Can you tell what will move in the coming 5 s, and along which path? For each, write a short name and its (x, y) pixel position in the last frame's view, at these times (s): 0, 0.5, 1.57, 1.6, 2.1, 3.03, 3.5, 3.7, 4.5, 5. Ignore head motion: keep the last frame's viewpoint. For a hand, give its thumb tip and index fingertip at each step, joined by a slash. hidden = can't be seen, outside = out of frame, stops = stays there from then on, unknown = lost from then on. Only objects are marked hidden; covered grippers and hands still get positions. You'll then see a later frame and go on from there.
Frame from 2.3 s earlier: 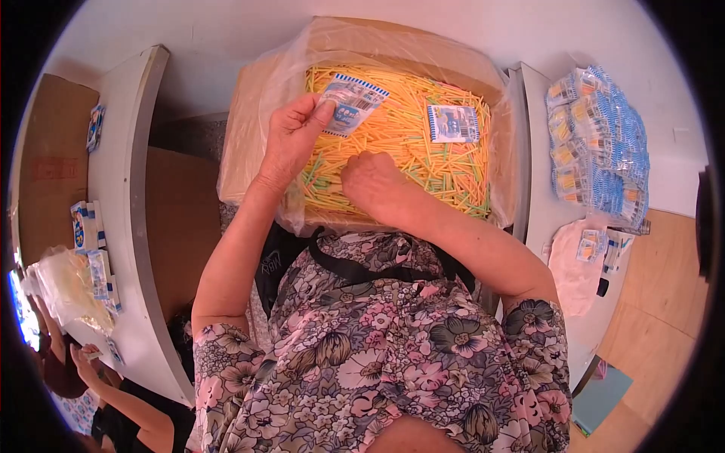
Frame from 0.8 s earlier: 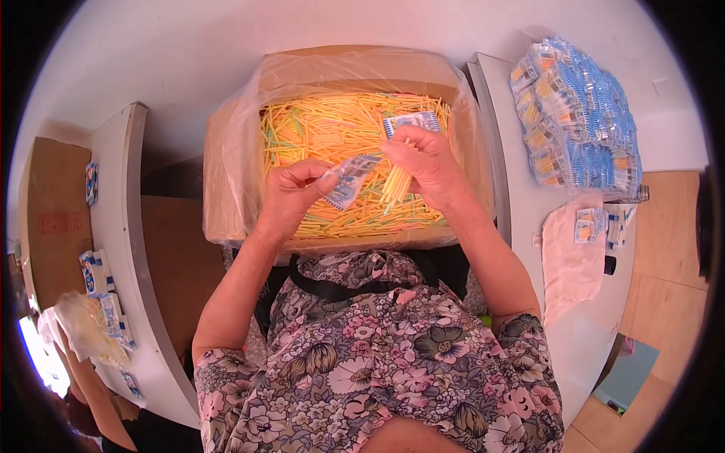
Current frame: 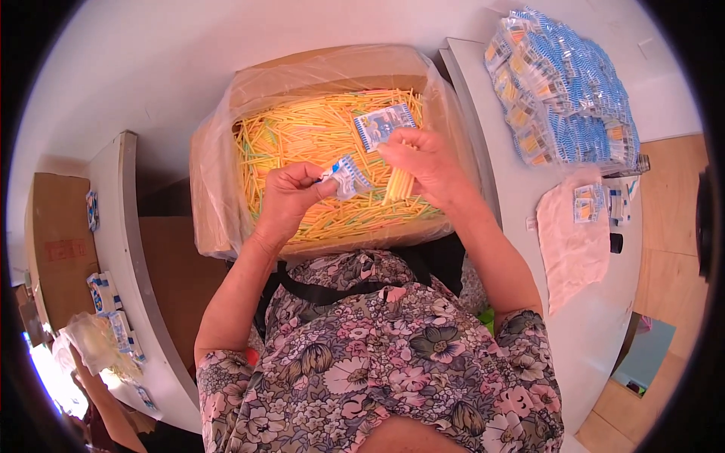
blue-and-white printed pouch: (347, 178) (361, 189) (594, 212) (592, 212) (589, 208) (582, 209) stops
blue-and-white printed pouch: (384, 126) (384, 126) (384, 126) (384, 126) (386, 122) (273, 161) (315, 211) (340, 203) (337, 181) (353, 209)
bunch of yellow sticks: (400, 181) (387, 170) hidden hidden hidden hidden hidden hidden hidden hidden
bunch of yellow sticks: hidden hidden hidden hidden hidden hidden hidden hidden (382, 201) (332, 196)
left hand: (330, 182)/(332, 176) (347, 193)/(353, 184) (392, 141)/(401, 117) (394, 135)/(400, 108) (385, 125)/(375, 103) (256, 162)/(263, 164) (295, 193)/(296, 188) (324, 198)/(324, 192) (327, 180)/(339, 177) (334, 207)/(342, 203)
right hand: (381, 151)/(390, 161) (369, 141)/(381, 154) (593, 214)/(600, 209) (594, 214)/(602, 210) (594, 213)/(603, 205) (325, 182)/(326, 179) (334, 170)/(332, 167) (332, 171)/(333, 165) (371, 175)/(382, 179) (321, 166)/(336, 170)

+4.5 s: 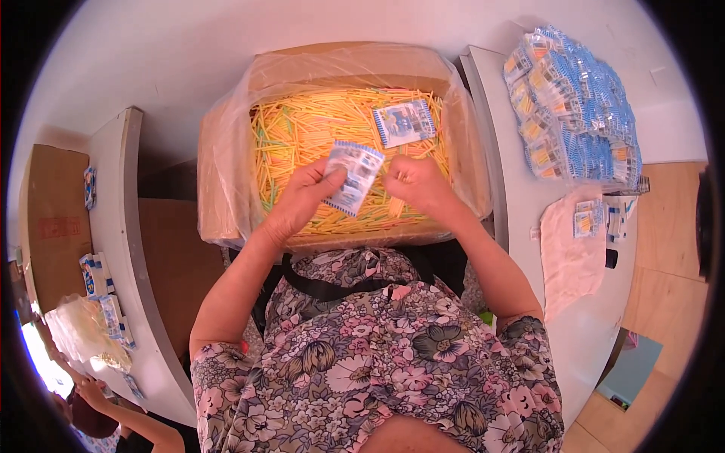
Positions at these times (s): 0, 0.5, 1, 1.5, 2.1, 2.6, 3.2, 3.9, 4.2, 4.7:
blue-and-white printed pouch: (352, 177) (368, 205) (310, 214) (327, 222) (379, 209) (382, 216) (385, 218) (372, 192) (367, 196) (378, 190)
bunch of yellow sticks: (397, 200) (348, 191) (293, 182) (315, 187) (364, 176) (365, 182) (366, 175) (399, 205) (423, 195) (407, 180)
left hand: (345, 174)/(356, 173) (351, 203)/(359, 199) (295, 211)/(300, 208) (314, 217)/(319, 214) (366, 205)/(369, 203) (368, 208)/(369, 207) (371, 208)/(374, 200) (365, 192)/(375, 188) (359, 191)/(368, 186) (363, 195)/(368, 188)
right hand: (387, 173)/(397, 178) (341, 160)/(356, 165) (361, 222)/(365, 217) (386, 210)/(387, 205) (373, 185)/(379, 190) (376, 183)/(375, 174) (358, 184)/(372, 175) (393, 200)/(403, 200) (412, 173)/(418, 182) (398, 152)/(407, 164)

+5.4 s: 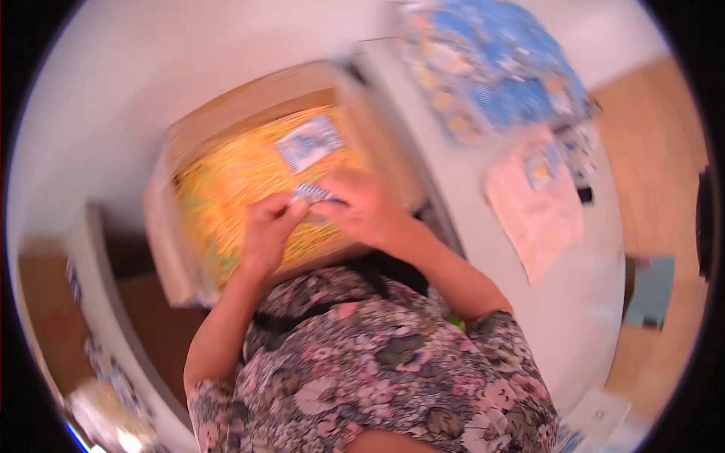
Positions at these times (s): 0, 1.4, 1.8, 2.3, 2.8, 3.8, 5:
blue-and-white printed pouch: (316, 197) (530, 171) stops
blue-and-white printed pouch: (309, 143) (305, 141) (266, 156) (215, 210) (257, 246) (297, 211) (287, 211)
bunch of yellow sticks: hidden hidden hidden hidden hidden (340, 226) (326, 190)
left hand: (303, 205)/(308, 204) (289, 127)/(285, 124) (246, 161)/(251, 160) (199, 217)/(205, 223) (239, 240)/(234, 243) (286, 217)/(289, 217) (278, 212)/(282, 211)
right hand: (324, 204)/(332, 186) (364, 142)/(361, 128) (277, 168)/(279, 161) (275, 213)/(279, 211) (278, 199)/(278, 197) (329, 201)/(338, 201) (302, 167)/(321, 175)

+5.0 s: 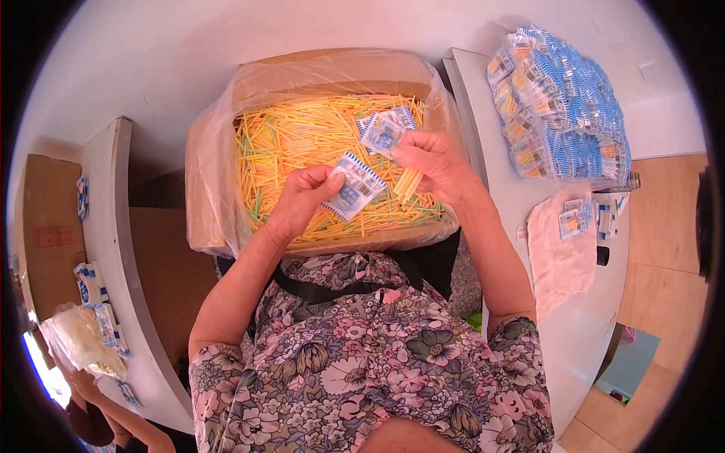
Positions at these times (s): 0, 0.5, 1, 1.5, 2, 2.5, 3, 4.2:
blue-and-white printed pouch: (352, 187) (356, 189) (360, 186) (523, 214) (573, 222) stops
blue-and-white printed pouch: (384, 135) (384, 135) (384, 135) (384, 135) (399, 143) (397, 153) (250, 178) (333, 216)
bunch of yellow sticks: (409, 181) (386, 180) (372, 172) hidden hidden hidden hidden hidden
left hand: (346, 186)/(350, 185) (349, 194)/(350, 190) (348, 184)/(357, 184) (366, 178)/(371, 169) (386, 146)/(389, 120) (392, 159)/(396, 152) (254, 186)/(259, 174) (327, 219)/(330, 209)
right hand: (393, 152)/(408, 165) (375, 152)/(387, 168) (369, 158)/(379, 160) (536, 216)/(544, 201) (578, 221)/(593, 215) (421, 167)/(422, 154) (311, 207)/(317, 204) (326, 179)/(334, 172)

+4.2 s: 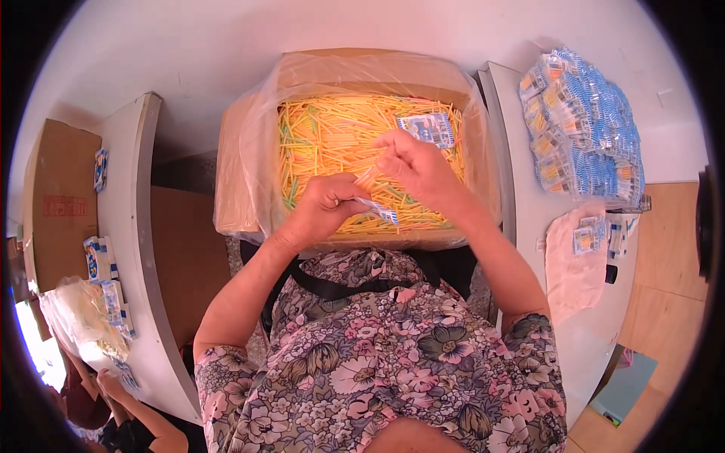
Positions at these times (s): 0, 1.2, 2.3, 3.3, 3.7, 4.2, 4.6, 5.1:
blue-and-white printed pouch: (376, 210) (392, 180) (421, 180) (589, 242) stops
blue-and-white printed pouch: (427, 129) (427, 129) (427, 129) (427, 129) (415, 137) (428, 127) (422, 130) (293, 156)
bunch of yellow sticks: (367, 179) (442, 203) (440, 173) hidden hidden hidden hidden hidden
left hand: (366, 212)/(370, 203) (384, 186)/(388, 183) (416, 184)/(422, 181) (419, 157)/(428, 143) (411, 134)/(410, 113) (417, 106)/(422, 99) (406, 125)/(412, 127) (283, 167)/(290, 162)
right hand: (373, 173)/(380, 167) (432, 174)/(440, 186) (442, 151)/(447, 155) (587, 241)/(595, 236) (596, 243)/(609, 239) (538, 196)/(545, 185) (429, 134)/(428, 125) (344, 185)/(351, 181)

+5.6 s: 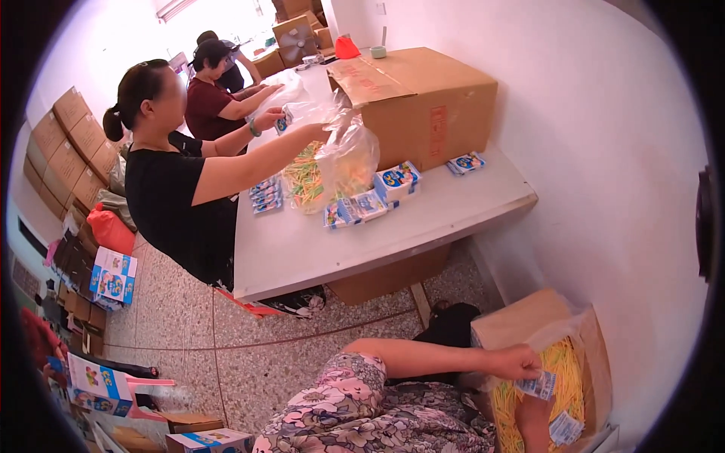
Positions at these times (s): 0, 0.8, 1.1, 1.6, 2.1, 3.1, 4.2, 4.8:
blue-and-white printed pouch: (537, 384) (518, 423) (524, 430) (525, 408) (523, 413) outside (537, 445) outside
bunch of yellow sticks: hidden hidden (552, 409) (542, 386) (540, 404) (533, 437) outside hidden
left hand: (535, 376)/(523, 372) (516, 419)/(516, 412) (529, 421)/(526, 414) (530, 399)/(520, 395) (524, 406)/(523, 406) (516, 445)/(518, 447) (537, 440)/(540, 442) outside
right hand: (521, 404)/(530, 379) (536, 404)/(537, 409) (546, 415)/(549, 403) (517, 415)/(528, 404) (543, 417)/(541, 419) (547, 427)/(540, 434) (568, 439)/(562, 447) outside

